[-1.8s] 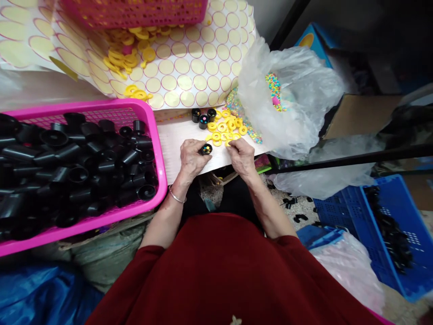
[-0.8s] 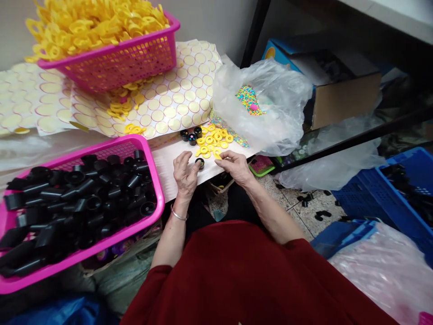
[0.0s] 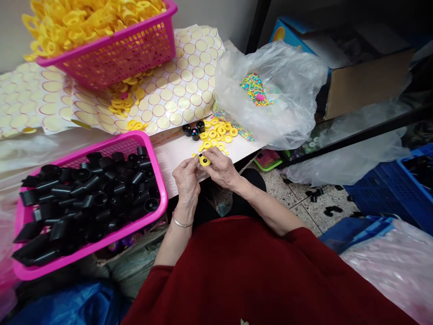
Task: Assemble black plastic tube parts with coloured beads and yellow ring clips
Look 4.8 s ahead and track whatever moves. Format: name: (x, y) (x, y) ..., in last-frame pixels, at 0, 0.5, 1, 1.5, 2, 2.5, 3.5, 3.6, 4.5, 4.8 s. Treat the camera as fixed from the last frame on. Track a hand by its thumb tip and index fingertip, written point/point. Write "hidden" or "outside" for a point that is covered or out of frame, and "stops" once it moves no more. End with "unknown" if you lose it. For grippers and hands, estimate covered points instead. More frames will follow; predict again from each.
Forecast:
black plastic tube: (202, 162) (200, 164) (202, 162) (202, 163) (203, 162) (203, 161) (235, 198) (236, 198) (226, 179) hidden
yellow ring clip: (204, 161) (201, 158) (202, 159) (203, 160) (203, 158) (203, 157) (238, 199) (240, 200) (227, 176) hidden
left hand: (198, 156)/(196, 161) (196, 156)/(198, 159) (200, 154)/(201, 158) (201, 153)/(202, 159) (199, 151)/(202, 159) (203, 153)/(204, 158) (243, 209)/(240, 198) (244, 208)/(241, 199) (208, 160)/(205, 155) (200, 135)/(195, 136)
right hand: (200, 165)/(197, 158) (197, 163)/(197, 156) (200, 152)/(198, 157) (201, 149)/(202, 158) (201, 149)/(205, 158) (201, 148)/(205, 157) (240, 203)/(230, 196) (241, 208)/(230, 196) (222, 181)/(225, 176) (222, 172)/(223, 174)

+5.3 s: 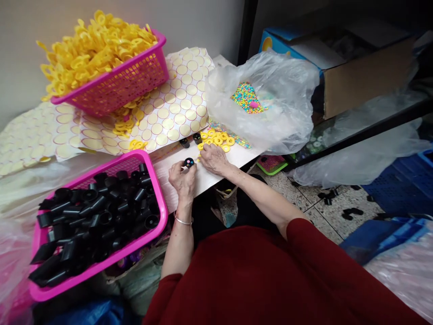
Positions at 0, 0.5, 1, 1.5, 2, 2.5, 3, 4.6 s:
black plastic tube: (188, 163) (200, 172) (198, 174) (201, 172) (200, 174) (216, 189) (221, 198) hidden
black plastic tube: (184, 142) (184, 142) (184, 142) (184, 142) (184, 142) (184, 142) (184, 142) (190, 162)
yellow ring clip: (200, 160) (201, 167) (199, 170) (201, 169) (200, 170) (216, 190) (223, 198) hidden
left hand: (193, 164)/(189, 163) (208, 170)/(202, 169) (196, 169)/(199, 171) (196, 164)/(198, 174) (207, 173)/(204, 173) (223, 199)/(220, 186) (231, 206)/(231, 199) (198, 165)/(195, 163)
right hand: (201, 157)/(202, 157) (200, 164)/(199, 167) (198, 166)/(198, 167) (198, 164)/(200, 166) (199, 164)/(203, 167) (207, 180)/(217, 182) (222, 205)/(215, 194) (213, 165)/(211, 170)

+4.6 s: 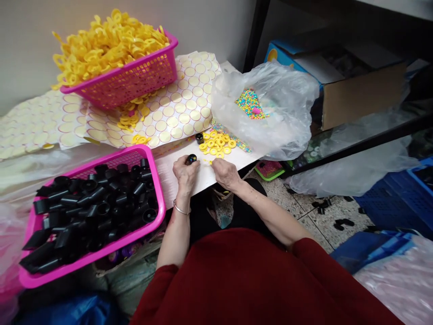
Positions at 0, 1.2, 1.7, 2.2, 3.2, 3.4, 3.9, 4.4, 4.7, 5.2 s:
black plastic tube: (191, 160) (199, 174) (200, 176) (200, 172) (205, 177) (204, 175) (202, 176) (203, 176) (204, 176) (206, 175)
yellow ring clip: (210, 162) (199, 170) (200, 171) (200, 167) (207, 175) stops
left hand: (198, 163)/(195, 162) (200, 176)/(199, 179) (197, 165)/(195, 175) unknown
right hand: (213, 165)/(211, 169) (197, 174)/(196, 172) (198, 173)/(197, 173) (195, 170)/(201, 169) (209, 165)/(208, 166) (203, 178)/(200, 168) (204, 178)/(198, 176) (202, 180)/(197, 171) (202, 178)/(199, 165) (203, 165)/(209, 174)

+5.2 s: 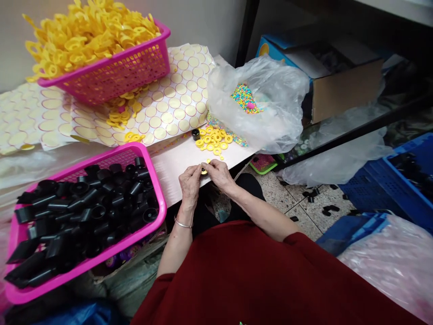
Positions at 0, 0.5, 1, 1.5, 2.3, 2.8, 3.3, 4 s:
black plastic tube: (204, 171) (204, 174) (204, 170) (218, 187) (227, 189) hidden hidden hidden
black plastic tube: (196, 135) (196, 135) (196, 135) (196, 135) (196, 135) hidden hidden (197, 162)
yellow ring clip: (205, 169) (205, 170) (204, 168) (221, 186) (228, 189) hidden hidden hidden
left hand: (202, 165)/(203, 166) (200, 163)/(185, 160) (212, 174)/(206, 166) (227, 191)/(224, 183) (227, 194)/(232, 192) unknown
right hand: (201, 161)/(208, 170) (201, 161)/(205, 165) (202, 160)/(203, 166) (228, 170)/(221, 179) (224, 192)/(220, 183) (225, 184)/(224, 183) (232, 146)/(228, 147) (190, 132)/(189, 135)

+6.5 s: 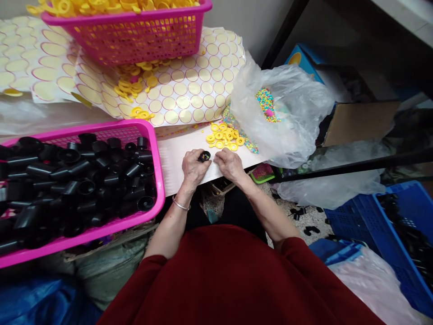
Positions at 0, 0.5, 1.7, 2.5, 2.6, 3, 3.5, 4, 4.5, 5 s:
yellow ring clip: hidden hidden (227, 147) (224, 150) (223, 150) (207, 155) (208, 155) (209, 156) (209, 159) (208, 160)
left hand: (208, 160)/(207, 154) (208, 159)/(208, 155) (209, 162)/(207, 155) (198, 163)/(201, 154) (198, 161)/(200, 155) (199, 154)/(201, 154) (203, 153)/(206, 154) (205, 154)/(208, 155) (207, 154)/(208, 155) (203, 152)/(208, 156)
right hand: (217, 157)/(215, 160) (208, 152)/(205, 156) (234, 147)/(232, 149) (229, 155)/(226, 154) (226, 154)/(222, 154) (214, 158)/(210, 158) (217, 159)/(211, 159) (216, 159)/(211, 160) (207, 148)/(208, 158) (208, 150)/(206, 156)

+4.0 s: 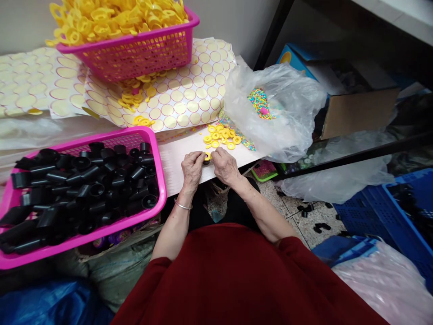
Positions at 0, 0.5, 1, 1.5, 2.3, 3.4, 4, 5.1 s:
black plastic tube: (206, 160) (206, 161) (207, 163) (206, 160) (235, 195) (224, 185) hidden hidden
yellow ring clip: (207, 156) (207, 158) (207, 160) (208, 156) (237, 196) (225, 183) hidden hidden
left hand: (203, 154)/(206, 155) (205, 154)/(206, 155) (201, 153)/(206, 156) (214, 161)/(208, 154) (243, 200)/(241, 193) (219, 213)/(225, 207) (208, 218)/(213, 212) (138, 194)/(122, 184)
right hand: (214, 159)/(210, 160) (205, 149)/(206, 158) (206, 151)/(205, 157) (213, 146)/(209, 154) (236, 200)/(230, 185) (221, 183)/(222, 179) (220, 183)/(224, 182) (154, 173)/(158, 172)

